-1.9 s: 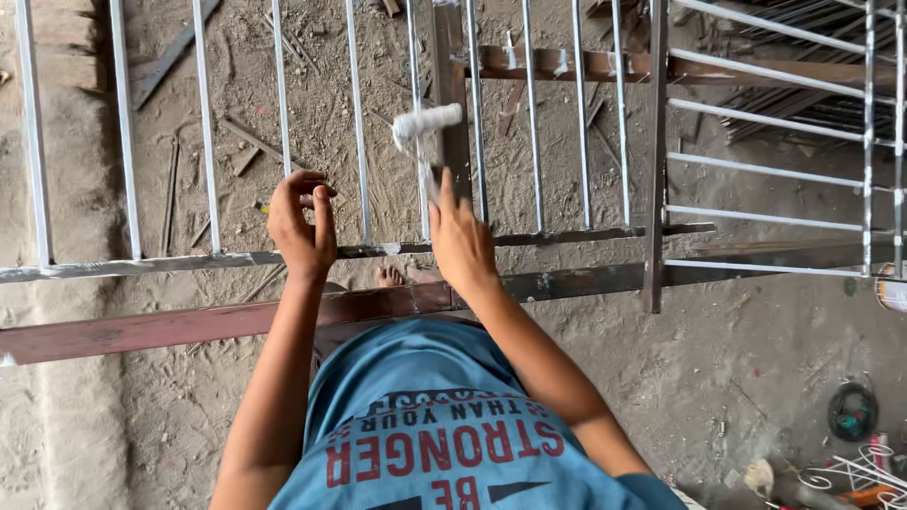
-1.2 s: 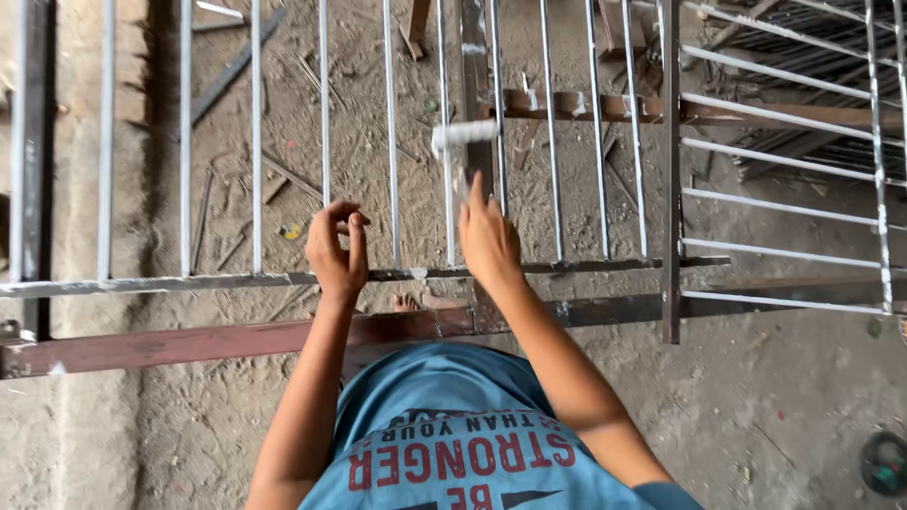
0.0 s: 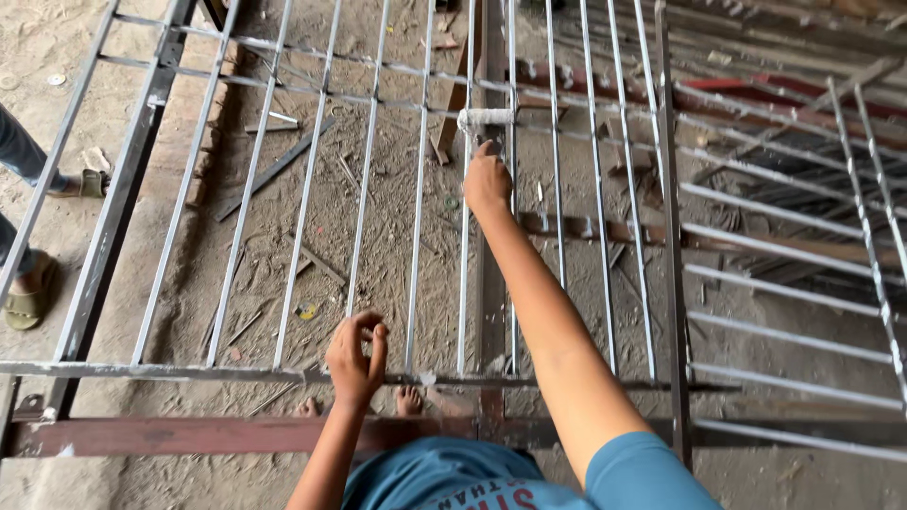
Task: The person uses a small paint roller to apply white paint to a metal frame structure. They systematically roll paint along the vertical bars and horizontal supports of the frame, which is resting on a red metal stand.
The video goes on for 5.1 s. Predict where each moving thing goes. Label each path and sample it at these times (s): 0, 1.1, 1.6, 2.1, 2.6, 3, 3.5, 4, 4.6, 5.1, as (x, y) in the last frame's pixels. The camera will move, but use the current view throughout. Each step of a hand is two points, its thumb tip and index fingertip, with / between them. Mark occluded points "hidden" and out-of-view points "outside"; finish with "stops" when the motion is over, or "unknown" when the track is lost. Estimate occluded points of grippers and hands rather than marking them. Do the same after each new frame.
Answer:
small white paint roller: (483, 126) (480, 316) (486, 390) (554, 386) (527, 338) (535, 397) (530, 249) (529, 264) (529, 124) (540, 246)
left hand: (378, 324)/(378, 317) (357, 338)/(356, 330) (357, 340)/(356, 331) (359, 339)/(357, 331) (349, 338)/(351, 330) (348, 336)/(350, 328) (348, 336)/(350, 327) (355, 337)/(358, 331) stops
right hand: (480, 169)/(495, 143) (482, 367)/(497, 332) (496, 452)/(509, 409) (563, 456)/(572, 413) (535, 395)/(546, 363) (539, 450)/(554, 412) (519, 290)/(536, 266) (520, 304)/(535, 280) (522, 158)/(536, 139) (536, 288)/(550, 262)

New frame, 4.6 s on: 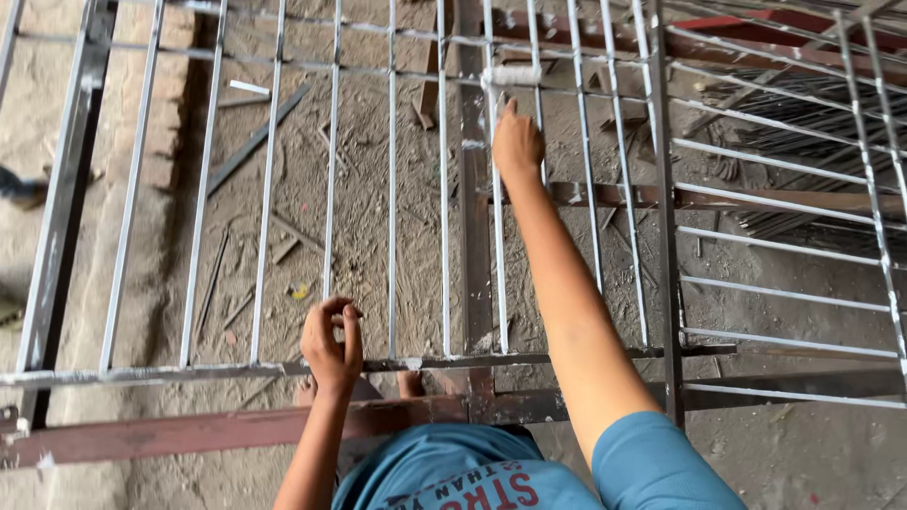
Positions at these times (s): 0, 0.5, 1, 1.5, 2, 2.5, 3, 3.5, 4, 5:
small white paint roller: (506, 85) (521, 204) (534, 362) (592, 378) (575, 290) (575, 322) (557, 138) (549, 140) (578, 343) (630, 269)
left hand: (347, 309)/(346, 303) (341, 303)/(342, 298) (332, 313)/(336, 304) (329, 312)/(331, 305) (321, 319)/(324, 313) (323, 318)/(325, 313) (328, 318)/(328, 313) (323, 319)/(322, 313) (323, 320)/(322, 315) (325, 331)/(326, 324)
right hand: (501, 121)/(514, 100) (520, 247)/(533, 220) (544, 424)/(552, 383) (598, 442)/(610, 406) (576, 341)/(587, 315) (578, 373)/(590, 343) (555, 172)/(565, 154) (551, 173)/(560, 157) (589, 400)/(598, 361) (631, 308)/(643, 287)

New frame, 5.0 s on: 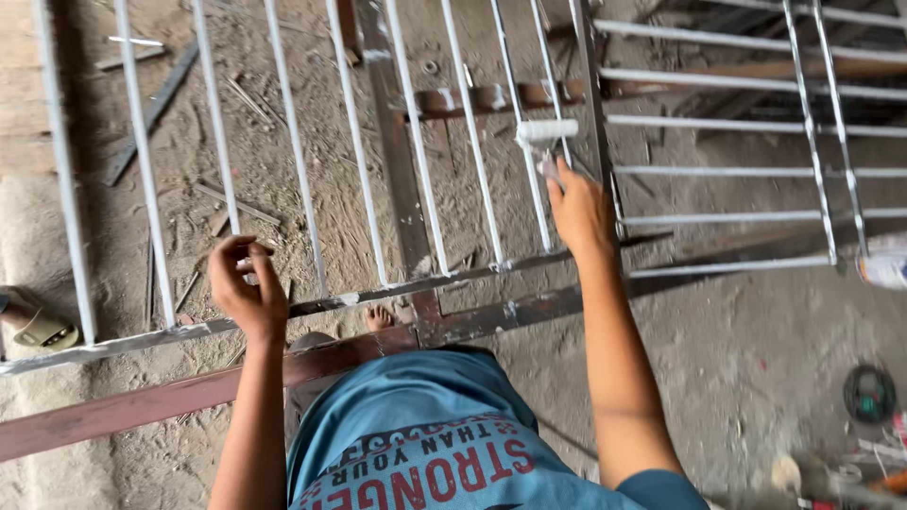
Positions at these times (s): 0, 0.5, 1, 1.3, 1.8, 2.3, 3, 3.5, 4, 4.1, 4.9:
small white paint roller: (546, 143) outside (516, 27) (538, 120) (572, 230) (579, 211) (533, 48) (517, 4) (557, 112) (562, 132) (572, 254)
left hand: (251, 247)/(250, 240) (263, 241)/(260, 236) (257, 240)/(253, 235) (255, 232)/(253, 228) (254, 229)/(255, 228) (256, 231)/(256, 227) (271, 234)/(269, 228) (266, 231)/(263, 227) (248, 238)/(249, 233) (249, 240)/(249, 234) (255, 266)/(243, 248)
right hand: (551, 180)/(559, 159) (516, 38)/(520, 25) (524, 61)/(529, 41) (550, 164)/(555, 141) (588, 283)/(593, 255) (589, 257)/(597, 232) (545, 81)/(552, 62) (532, 34)/(538, 15) (575, 152)/(579, 130) (581, 176)/(584, 153) (598, 287)/(596, 262)

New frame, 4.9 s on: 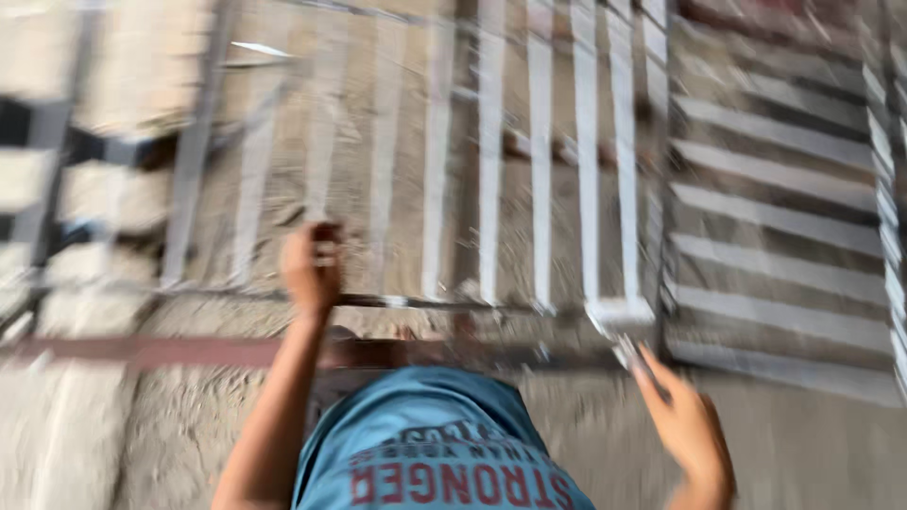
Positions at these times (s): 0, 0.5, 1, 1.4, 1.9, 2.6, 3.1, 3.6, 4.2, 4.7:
small white paint roller: (622, 329) (645, 304) (669, 278) (690, 256) (714, 351) (781, 394) (723, 374) (615, 325) (655, 251) (650, 293)
metal grille panel with white bars and dark end rail: (801, 184) (801, 184) (801, 184) (801, 184) (808, 222) (828, 256) (831, 238) (851, 217) stops
left hand: (330, 237)/(326, 219) (371, 238)/(364, 227) (375, 259)/(362, 252) (525, 356)/(519, 344) (526, 383)/(535, 364) (643, 499)/(640, 478) (657, 444)/(659, 437) (346, 292)/(348, 285) (293, 298)/(298, 291) (305, 289)/(311, 286)

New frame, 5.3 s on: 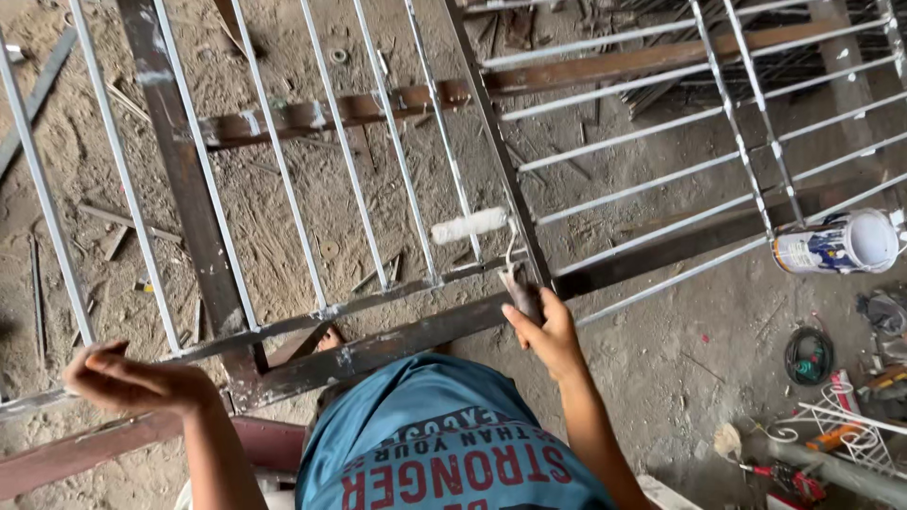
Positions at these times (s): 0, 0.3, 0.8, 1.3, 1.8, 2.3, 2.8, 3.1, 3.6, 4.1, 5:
small white paint roller: (489, 244) (469, 266) (452, 167) (450, 139) (399, 8) (416, 9) (402, 25) (401, 4) (468, 247) (412, 247) (381, 22)
left hand: (98, 365)/(107, 346) (196, 315)/(206, 303) (265, 270)/(275, 272) (257, 243)/(269, 247) (238, 242)/(251, 247) (217, 241)/(232, 246) (209, 230)/(225, 234) (212, 235)/(226, 242) (215, 249)/(229, 253) (215, 248)/(230, 249) (223, 248)/(234, 247)
right hand: (511, 305)/(512, 293) (507, 320)/(518, 302) (477, 215)/(490, 216) (479, 179)/(494, 178) (428, 42)/(442, 46) (448, 39)/(464, 54) (431, 58)/(443, 73) (430, 36)/(446, 41) (505, 289)/(517, 269) (452, 296)/(466, 272) (409, 62)/(417, 66)

